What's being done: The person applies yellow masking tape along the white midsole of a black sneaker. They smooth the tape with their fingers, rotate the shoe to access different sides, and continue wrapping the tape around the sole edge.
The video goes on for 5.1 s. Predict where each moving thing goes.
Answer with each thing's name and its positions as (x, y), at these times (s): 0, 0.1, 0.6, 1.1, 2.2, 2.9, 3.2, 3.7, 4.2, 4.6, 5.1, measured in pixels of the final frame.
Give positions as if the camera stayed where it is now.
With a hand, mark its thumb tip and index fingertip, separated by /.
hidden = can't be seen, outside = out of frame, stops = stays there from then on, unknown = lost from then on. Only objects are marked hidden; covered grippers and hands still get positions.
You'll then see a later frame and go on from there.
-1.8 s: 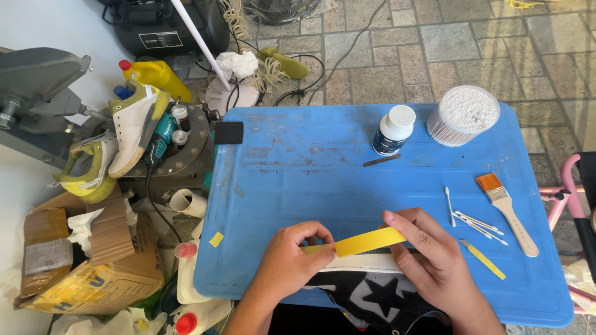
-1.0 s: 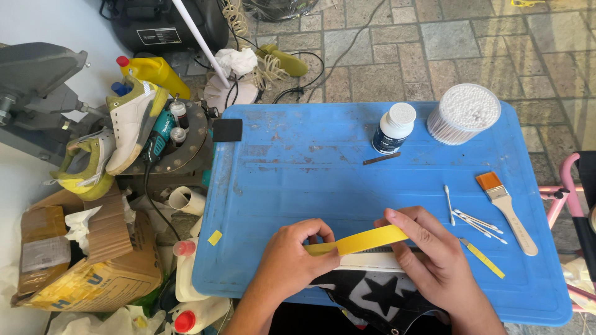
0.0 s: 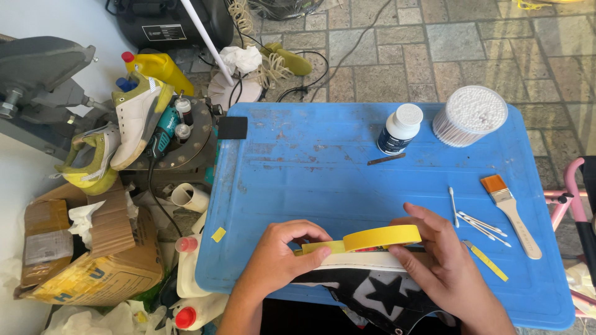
yellow masking tape roll: (381, 238) (380, 237) (380, 236) (381, 239) (386, 239) (387, 237) (387, 235) (393, 237) (403, 231) (389, 240) (387, 239)
black sneaker with star pattern: (380, 285) (379, 285) (381, 285) (382, 285) (383, 286) (383, 286) (383, 286) (382, 285) (384, 253) (374, 262) (372, 262)
left hand: (327, 250)/(327, 242) (326, 249)/(327, 239) (342, 245)/(336, 237) (343, 247)/(335, 237) (348, 253)/(340, 238) (351, 247)/(349, 237) (355, 253)/(352, 239) (341, 300)/(335, 220) (336, 258)/(321, 220) (334, 238)/(332, 212) (340, 236)/(337, 228)
right hand: (397, 255)/(408, 208) (397, 254)/(411, 209) (408, 254)/(420, 221) (405, 250)/(409, 226) (409, 249)/(413, 226) (410, 247)/(415, 224) (406, 249)/(413, 220) (417, 256)/(425, 214) (425, 231)/(425, 197) (413, 241)/(413, 208) (405, 241)/(409, 204)

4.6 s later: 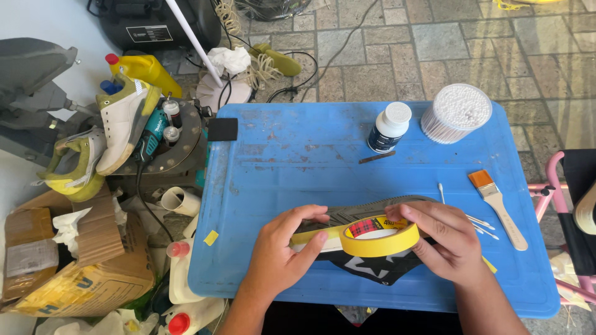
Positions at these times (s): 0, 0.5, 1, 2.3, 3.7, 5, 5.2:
yellow masking tape roll: (380, 235) (377, 235) (377, 234) (378, 230) (382, 223) stops
left hand: (326, 236)/(323, 211) (331, 234)/(329, 226) (333, 233)/(327, 225) (337, 232)/(328, 217) (331, 230)/(326, 214) (336, 226)/(331, 209) (340, 227)/(332, 210)
right hand: (402, 236)/(402, 204) (395, 236)/(398, 200) (395, 231)/(405, 200) (395, 228)/(402, 196) (399, 220)/(400, 185) (396, 216)/(396, 191) (395, 216)/(397, 194)

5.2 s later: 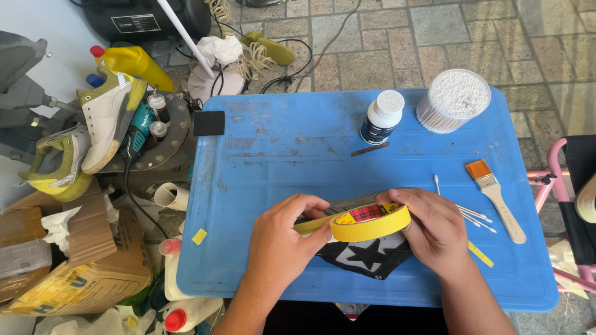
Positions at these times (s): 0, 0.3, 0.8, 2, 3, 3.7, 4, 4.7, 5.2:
yellow masking tape roll: (371, 221) (370, 221) (371, 221) (380, 217) (381, 216) (381, 214) stops
left hand: (332, 226)/(323, 208) (336, 227)/(325, 208) (333, 229)/(327, 212) (346, 223)/(330, 203) (314, 218)/(311, 200) (286, 223)/(290, 198) (298, 225)/(300, 206) (342, 222)/(340, 204) (342, 219)/(343, 202)
right hand: (390, 213)/(392, 191) (391, 213)/(391, 190) (388, 216)/(390, 190) (398, 214)/(407, 181) (394, 216)/(406, 179) (392, 217)/(405, 180) (391, 215)/(404, 177) (394, 214)/(414, 178) (388, 217)/(411, 170)

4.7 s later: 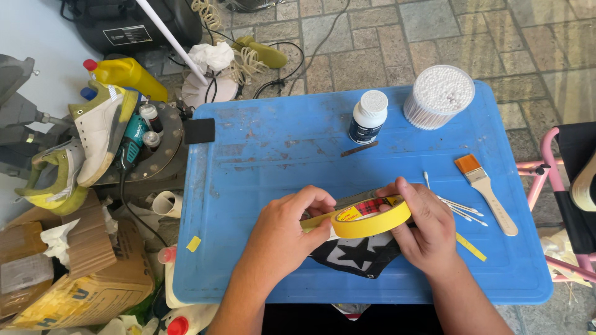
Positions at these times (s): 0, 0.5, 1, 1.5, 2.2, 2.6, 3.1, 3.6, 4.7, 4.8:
yellow masking tape roll: (372, 216) (372, 212) (383, 211) (387, 222) (387, 215) (380, 201) (384, 210) stops
left hand: (331, 223)/(327, 206) (330, 221)/(331, 203) (334, 216)/(330, 202) (336, 218)/(332, 204) (337, 216)/(334, 199) stops
right hand: (382, 213)/(397, 177) (376, 216)/(394, 169) (399, 198)/(406, 169) (389, 200)/(402, 186) (389, 195)/(399, 182) (396, 199)/(394, 186) (401, 194)/(397, 187) (399, 197)/(397, 188) stops

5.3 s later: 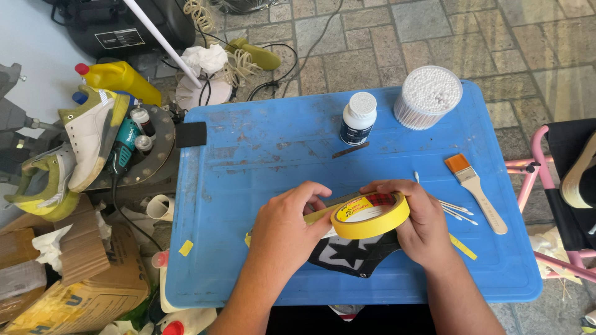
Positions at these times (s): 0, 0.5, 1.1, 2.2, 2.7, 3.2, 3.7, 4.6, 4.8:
yellow masking tape roll: (371, 215) (376, 211) (386, 209) (395, 212) (393, 212) (391, 216) (388, 217) stops
left hand: (334, 214)/(327, 194) (333, 214)/(326, 195) (334, 214)/(326, 197) (339, 217)/(334, 210) (341, 217)/(335, 211) (343, 216)/(335, 211) (344, 214)/(339, 212) stops
right hand: (388, 201)/(383, 191) (392, 195)/(390, 189) (391, 195)/(399, 189) (403, 190)/(410, 185) (403, 189)/(410, 184) (402, 196)/(413, 187) (387, 198)/(412, 188) (390, 192)/(411, 186) (390, 191)/(410, 187)

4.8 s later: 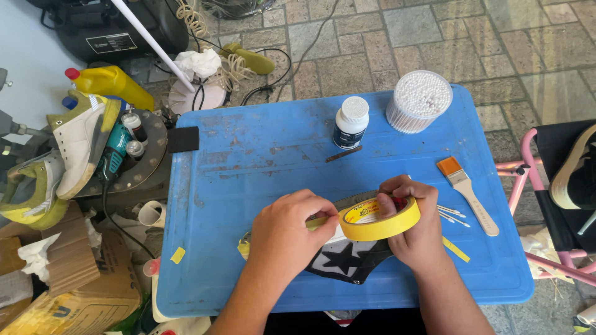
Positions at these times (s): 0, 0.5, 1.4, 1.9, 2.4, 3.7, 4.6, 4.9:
yellow masking tape roll: (379, 218) (378, 222) (387, 219) (392, 219) (394, 219) (397, 220) (392, 219) (403, 217)
left hand: (336, 220)/(333, 217) (339, 220)/(333, 218) (342, 216)/(333, 217) (343, 216)/(331, 220) (343, 216)/(332, 218) (342, 223)/(340, 209) (350, 211)/(346, 194) (350, 214)/(345, 193)
right hand: (382, 196)/(402, 192) (373, 205)/(402, 195) (387, 195)/(411, 192) (396, 193)/(423, 195) (396, 192)/(423, 188) (396, 192)/(416, 186) (382, 201)/(413, 191) (395, 193)/(428, 187)

